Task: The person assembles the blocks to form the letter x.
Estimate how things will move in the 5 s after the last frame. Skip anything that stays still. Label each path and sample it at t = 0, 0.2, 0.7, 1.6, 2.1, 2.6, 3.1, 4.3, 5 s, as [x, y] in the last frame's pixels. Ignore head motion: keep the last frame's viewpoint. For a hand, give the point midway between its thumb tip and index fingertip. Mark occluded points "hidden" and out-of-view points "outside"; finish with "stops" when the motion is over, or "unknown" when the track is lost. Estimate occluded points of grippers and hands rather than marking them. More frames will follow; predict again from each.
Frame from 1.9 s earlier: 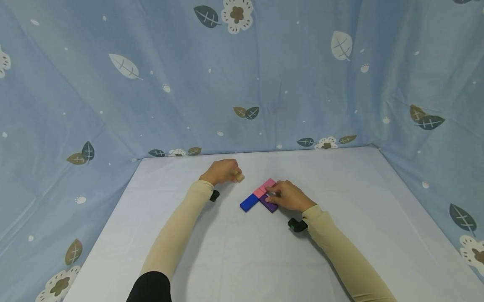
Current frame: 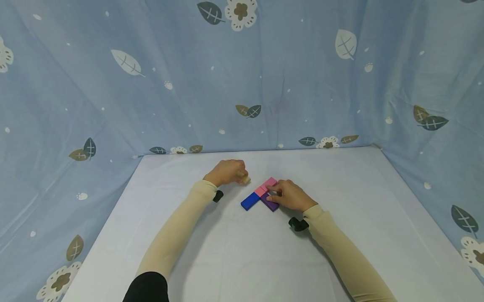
tan wooden block: [246, 180] [247, 180] [248, 182] [250, 185] stops
left hand: [242, 180] [243, 181] [245, 182] [246, 185] [248, 186] [249, 188] stops

